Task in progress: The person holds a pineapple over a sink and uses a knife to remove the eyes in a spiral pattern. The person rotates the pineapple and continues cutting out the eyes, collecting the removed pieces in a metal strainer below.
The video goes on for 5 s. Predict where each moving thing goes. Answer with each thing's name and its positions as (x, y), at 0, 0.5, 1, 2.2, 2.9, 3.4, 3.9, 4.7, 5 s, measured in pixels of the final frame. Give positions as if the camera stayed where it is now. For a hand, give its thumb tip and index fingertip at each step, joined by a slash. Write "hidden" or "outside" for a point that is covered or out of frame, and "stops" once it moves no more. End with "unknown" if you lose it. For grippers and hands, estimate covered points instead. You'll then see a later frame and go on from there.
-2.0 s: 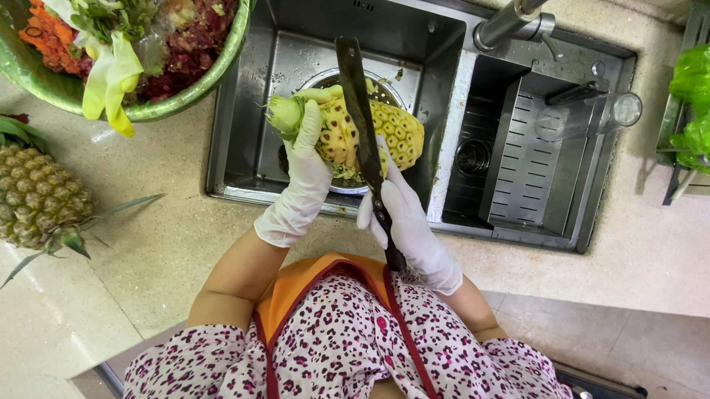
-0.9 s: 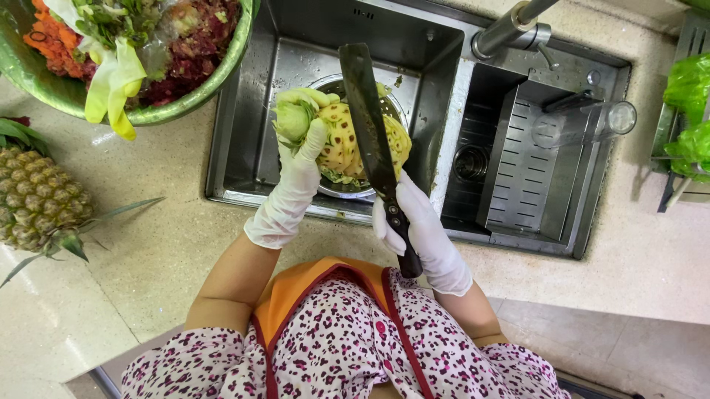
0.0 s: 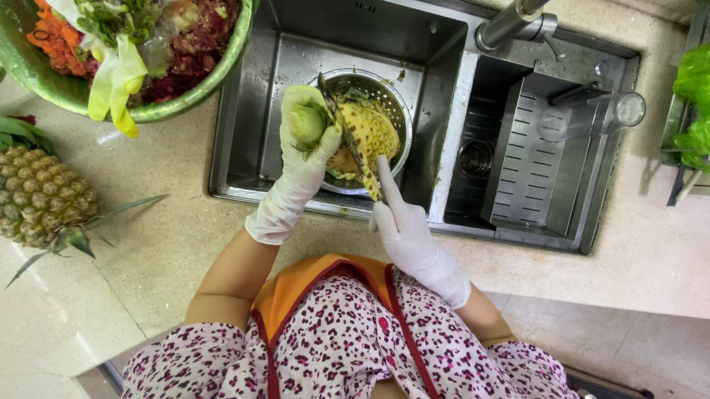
peeled pineapple: (351, 135) (330, 155) (337, 147) (335, 142) (327, 134) (316, 130) (315, 124) (306, 126) (304, 134)
large dark knife: (357, 161) (419, 144) (396, 211) (383, 168) (368, 159) (386, 184) (381, 180) (392, 176) (394, 182)
left hand: (341, 130)/(320, 100) (313, 117)/(322, 103) (286, 127)/(310, 94) (280, 102)/(296, 102) (270, 104)/(293, 100) (247, 108)/(269, 91) (245, 104)/(266, 87) (245, 114)/(259, 85) (253, 125)/(265, 96)
right hand: (381, 207)/(386, 158) (419, 174)/(413, 145) (409, 181)/(379, 183) (397, 204)/(398, 163) (380, 196)/(410, 153) (402, 214)/(393, 178) (393, 217)/(400, 171) (412, 201)/(395, 167) (411, 191)/(380, 197)

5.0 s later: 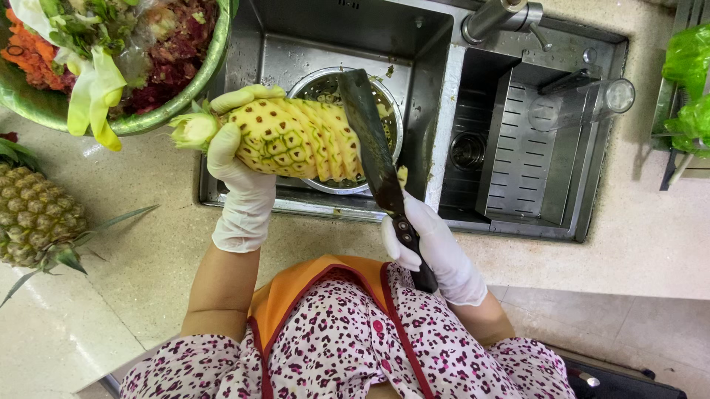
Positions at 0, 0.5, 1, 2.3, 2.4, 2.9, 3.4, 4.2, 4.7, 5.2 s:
peeled pineapple: (288, 136) (287, 130) (308, 149) (328, 131) (325, 132) (323, 126) (326, 123) (320, 125) (323, 128) (319, 120)
large dark knife: (384, 181) (361, 178) (402, 140) (364, 163) (361, 165) (360, 179) (358, 174) (369, 185) (373, 184) (356, 176)
left hand: (234, 131)/(246, 100) (227, 129)/(233, 91) (262, 153)/(269, 113) (270, 100)/(272, 95) (265, 99)/(286, 95) (256, 98)/(287, 92) (260, 99)/(290, 93) (256, 103)/(274, 88) (263, 108)/(278, 90) (250, 102)/(269, 82)
right hand: (402, 190)/(371, 196) (383, 223)/(400, 172) (414, 166)/(399, 134) (380, 197)/(383, 156) (379, 197)/(382, 154) (376, 220)/(386, 177) (373, 216)/(384, 175) (388, 213)/(381, 174) (389, 210)/(389, 169) (372, 219)/(383, 172)

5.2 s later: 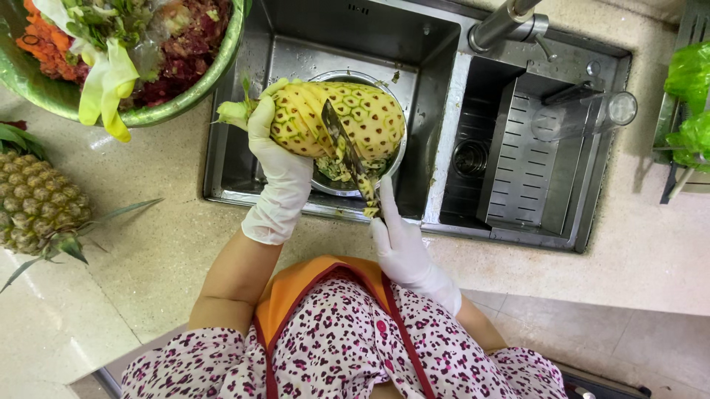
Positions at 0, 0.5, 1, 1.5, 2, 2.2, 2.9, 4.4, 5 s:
peeled pineapple: (328, 120) (330, 121) (319, 129) (330, 136) (314, 122) (323, 129) (354, 163) (340, 119) (345, 122)
large dark knife: (362, 177) (346, 133) (375, 179) (372, 165) (354, 176) (352, 159) (389, 199) (353, 168) (350, 166)
left hand: (262, 100)/(281, 81) (274, 106)/(287, 86) (275, 124)/(290, 89) (296, 135)/(309, 99) (274, 124)/(281, 83) (288, 131)/(289, 94) (345, 196)/(370, 149) (272, 92)/(295, 89) (272, 92)/(301, 89)
right hand: (376, 221)/(389, 175) (361, 182)/(378, 134) (398, 203)/(380, 164) (389, 188)/(381, 150) (375, 223)/(386, 173) (372, 208)/(383, 158) (412, 164)/(374, 173) (365, 209)/(377, 165) (366, 212)/(377, 166)

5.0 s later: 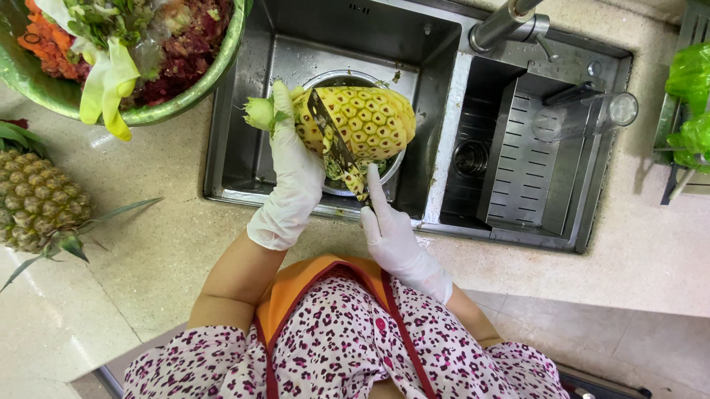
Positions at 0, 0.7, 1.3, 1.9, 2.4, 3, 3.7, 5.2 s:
peeled pineapple: (346, 122) (334, 121) (341, 121) (346, 124) (345, 142) (348, 143) (351, 157) (326, 148)
large dark knife: (351, 166) (369, 165) (350, 165) (362, 144) (373, 149) (354, 151) (419, 141) (373, 188)
left hand: (274, 91)/(302, 89) (281, 99)/(290, 89) (291, 109)/(297, 84) (311, 121)/(310, 94) (333, 148)/(327, 106) (352, 161)/(328, 109) (275, 89)/(302, 96) (266, 103)/(298, 103)
right hand: (366, 212)/(378, 166) (389, 193)/(374, 160) (368, 214)/(382, 163) (371, 186)/(377, 140) (398, 168)/(369, 152) (379, 203)/(381, 154) (420, 181)/(397, 164) (401, 229)/(397, 183)

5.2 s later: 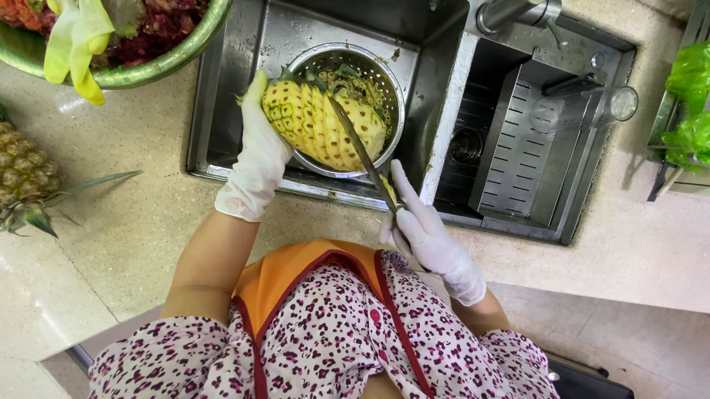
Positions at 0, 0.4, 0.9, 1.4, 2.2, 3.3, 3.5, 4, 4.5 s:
peeled pineapple: (322, 125) (324, 132) (314, 123) (325, 127) (317, 120) (291, 115) (292, 113) (300, 113) (294, 109)
large dark knife: (372, 170) (373, 177) (369, 185) (355, 162) (372, 158) (390, 165) (376, 176) (370, 166) (361, 166)
left hand: (258, 71)/(293, 74) (266, 80)/(302, 83) (255, 85)/(291, 85) (269, 92)/(296, 89) (249, 84)/(263, 81) (226, 88)/(253, 67) (227, 85)/(255, 64) (227, 89)/(252, 62) (225, 94)/(246, 63)
right hand: (399, 214)/(396, 166) (404, 210)/(395, 161) (390, 221)/(397, 172) (377, 198)/(391, 150) (387, 189)/(386, 149) (404, 185)/(386, 154) (397, 203)/(381, 165) (385, 202)/(389, 158) (375, 209)/(389, 160)

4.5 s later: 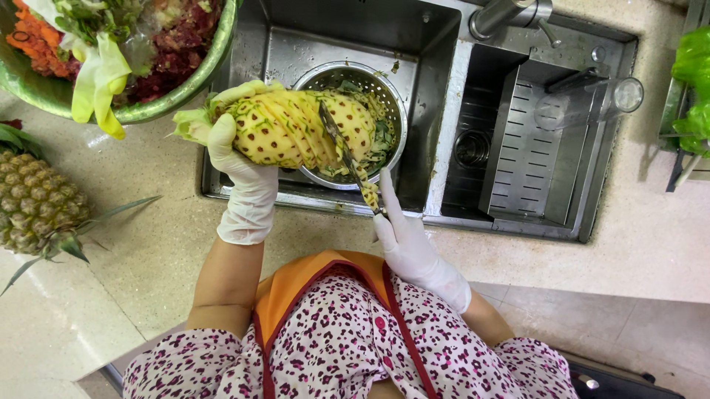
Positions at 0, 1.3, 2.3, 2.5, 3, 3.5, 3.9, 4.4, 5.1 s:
peeled pineapple: (293, 129) (324, 127) (327, 120) (316, 108) (316, 107) (332, 115) (314, 116) (325, 121) (328, 116)
large dark knife: (362, 177) (386, 166) (360, 151) (356, 167) (356, 171) (349, 143) (373, 168) (364, 156) (341, 125)
left hand: (228, 121)/(246, 91) (269, 85)/(286, 87) (264, 86)/(289, 84) (243, 81)/(274, 73) (243, 83)/(278, 73) (266, 93)/(301, 85) (251, 90)/(272, 80) (263, 93)/(282, 82) (262, 95)/(282, 78)
right hand: (378, 218)/(389, 169) (402, 195)/(403, 154) (378, 187)/(383, 141) (374, 213)/(387, 164) (370, 211)/(385, 166) (359, 184)/(377, 144) (390, 197)/(386, 154) (378, 187)/(381, 142) (359, 180)/(378, 128)

